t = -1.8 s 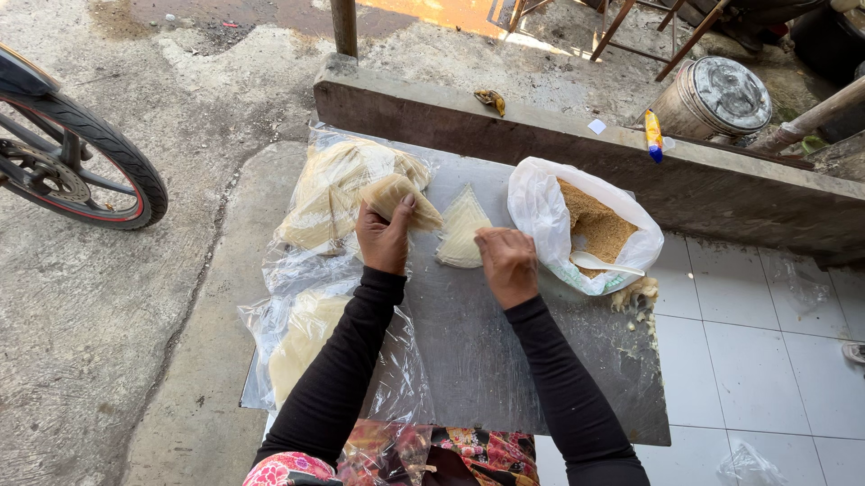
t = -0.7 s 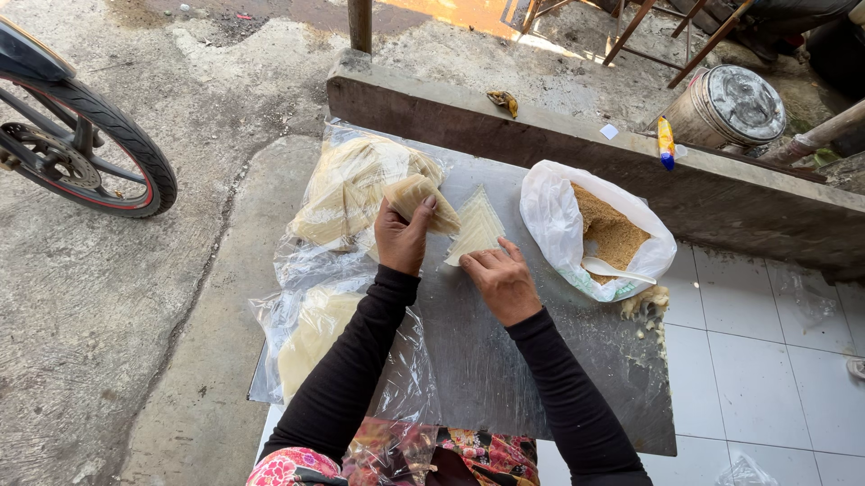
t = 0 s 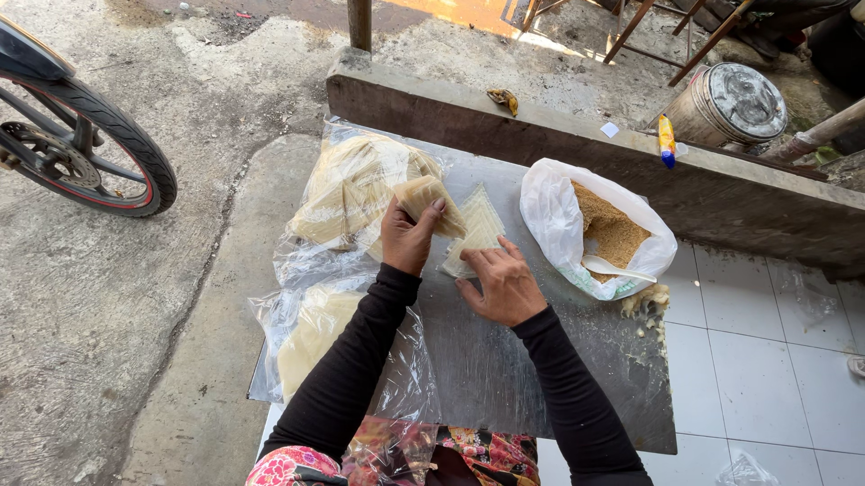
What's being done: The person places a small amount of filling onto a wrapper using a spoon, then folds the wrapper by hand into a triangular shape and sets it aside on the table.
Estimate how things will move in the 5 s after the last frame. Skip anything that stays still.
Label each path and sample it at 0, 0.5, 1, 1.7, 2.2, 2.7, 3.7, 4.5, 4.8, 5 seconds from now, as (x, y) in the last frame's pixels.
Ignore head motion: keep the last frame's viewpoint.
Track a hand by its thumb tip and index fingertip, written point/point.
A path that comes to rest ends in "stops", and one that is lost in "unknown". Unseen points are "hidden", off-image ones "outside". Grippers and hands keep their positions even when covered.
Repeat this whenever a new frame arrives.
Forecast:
stack of triangular pastry wrappers: (427, 201) (467, 222) (466, 226) (426, 206) (426, 205) (427, 206) (430, 206) (483, 238) (476, 236) (433, 205)
thin triangular pastry wrapper: hidden hidden hidden (524, 243) (472, 253) (475, 254) (470, 265) (476, 275) stops
left hand: (439, 203)/(432, 190) (474, 225)/(475, 213) (481, 234)/(475, 215) (437, 204)/(430, 191) (437, 205)/(430, 194) (438, 206)/(431, 193) (441, 205)/(434, 193) (492, 249)/(492, 228) (485, 238)/(483, 222) (443, 204)/(439, 194)
right hand: (464, 277)/(468, 255) (477, 249)/(494, 227) (486, 249)/(490, 230) (531, 241)/(533, 234) (486, 267)/(479, 251) (474, 277)/(471, 265) (464, 292)/(469, 276) (498, 262)/(507, 241) (516, 252)/(516, 242) (518, 251)/(522, 241)

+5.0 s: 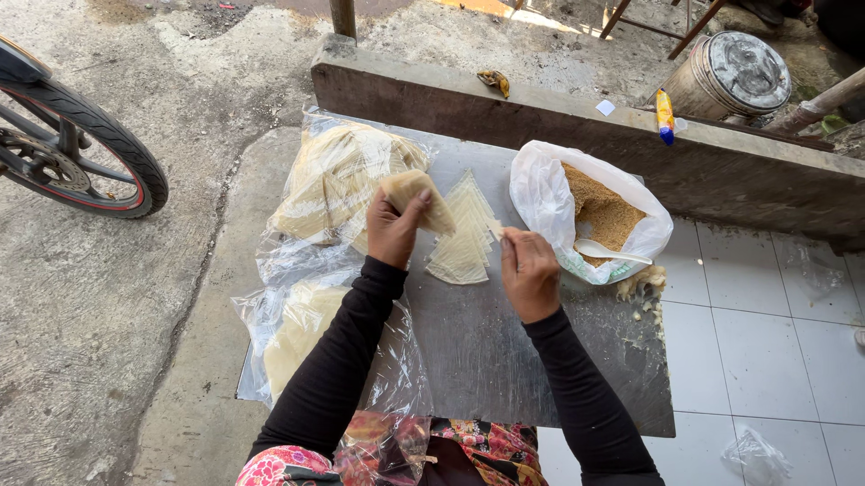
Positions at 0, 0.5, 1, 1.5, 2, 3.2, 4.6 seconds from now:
stack of triangular pastry wrappers: (415, 197) (405, 192) (405, 192) (418, 197) (472, 231) (411, 194) (406, 190)
thin triangular pastry wrapper: (496, 231) (455, 261) (453, 257) (457, 268) (457, 268) (457, 268) hidden
thin triangular pastry wrapper: hidden hidden hidden hidden hidden (506, 228) (452, 271)
left hand: (425, 195)/(422, 185) (411, 188)/(406, 177) (414, 188)/(407, 178) (428, 195)/(422, 184) (479, 238)/(481, 219) (421, 192)/(416, 183) (414, 187)/(405, 176)
right hand: (505, 240)/(508, 230) (467, 274)/(461, 259) (460, 279)/(455, 262) (466, 261)/(469, 249) (480, 258)/(497, 233) (514, 239)/(517, 231) (450, 294)/(454, 281)

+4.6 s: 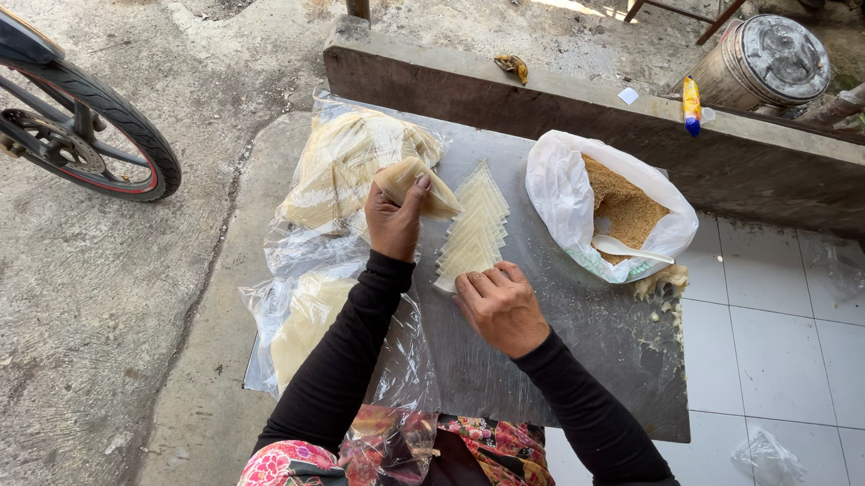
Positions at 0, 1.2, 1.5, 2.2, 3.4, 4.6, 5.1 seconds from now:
stack of triangular pastry wrappers: (415, 185) (442, 198) (419, 188) (422, 189) (439, 200) (459, 210) (419, 190)
thin triangular pastry wrapper: hidden (510, 236) (462, 271) (459, 274) (464, 291) (464, 291) hidden
thin triangular pastry wrapper: hidden hidden hidden hidden hidden (512, 237) (453, 281)
left hand: (424, 181)/(415, 170) (449, 197)/(447, 184) (426, 183)/(422, 172) (429, 184)/(424, 173) (447, 196)/(444, 185) (464, 212)/(462, 194) (428, 188)/(421, 172)
right hand: (459, 292)/(463, 279) (524, 241)/(527, 231) (479, 276)/(475, 263) (468, 291)/(465, 282) (482, 269)/(491, 252) (524, 246)/(529, 237) (465, 300)/(461, 289)

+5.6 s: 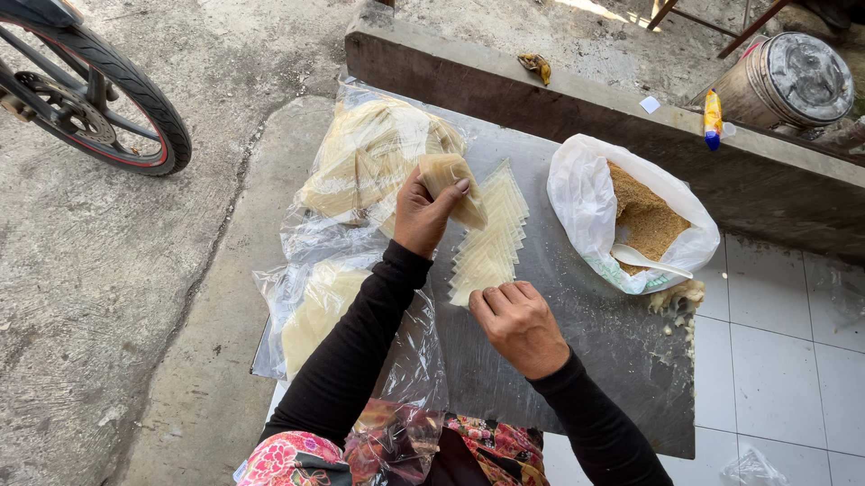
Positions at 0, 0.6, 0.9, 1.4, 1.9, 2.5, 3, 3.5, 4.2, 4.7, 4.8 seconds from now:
stack of triangular pastry wrappers: (451, 186) (454, 187) (456, 187) (457, 186) (458, 185) (510, 238) (458, 184) (457, 184) (460, 186) (486, 212) (503, 229)
thin triangular pastry wrapper: (476, 281) (477, 283) (477, 283) (476, 282) (471, 287) (483, 299) (483, 299) hidden hidden hidden hidden
thin triangular pastry wrapper: hidden hidden hidden hidden hidden (536, 243) (493, 273) (476, 290) (475, 291) (481, 304) (481, 304)
left hand: (462, 185)/(458, 169) (464, 186)/(460, 171) (466, 185)/(462, 171) (468, 185)/(464, 172) (470, 187)/(467, 171) (521, 249)/(527, 227) (466, 180)/(463, 167) (465, 182)/(460, 168) (468, 183)/(465, 171) (496, 215)/(494, 197) (511, 229)/(515, 214)
right hand: (482, 306)/(481, 297) (483, 308)/(482, 300) (484, 310)/(481, 300) (484, 310)/(479, 300) (472, 313)/(474, 290) (526, 259)/(542, 233) (507, 280)/(505, 268) (486, 316)/(482, 305) (480, 318)/(475, 306) (517, 266)/(528, 252) (522, 258)/(540, 237)

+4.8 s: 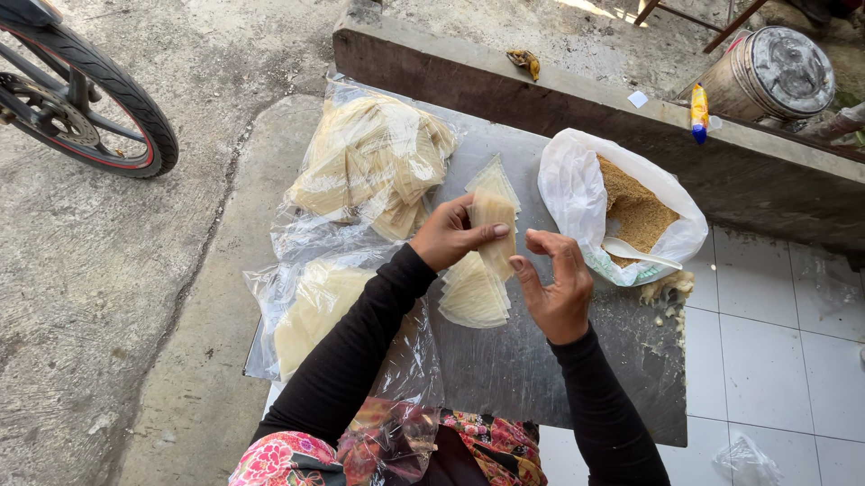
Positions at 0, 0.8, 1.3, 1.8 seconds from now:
stack of triangular pastry wrappers: (495, 228) (503, 236) (451, 184) (451, 184)
thin triangular pastry wrapper: hidden (528, 236) (476, 275) (467, 294)
left hand: (502, 229)/(506, 214) (512, 245)/(517, 222) (459, 177)/(455, 168) (460, 180)/(456, 169)
right hand: (514, 257)/(531, 236) (527, 252)/(527, 234) (493, 285)/(489, 273) (477, 317)/(475, 313)

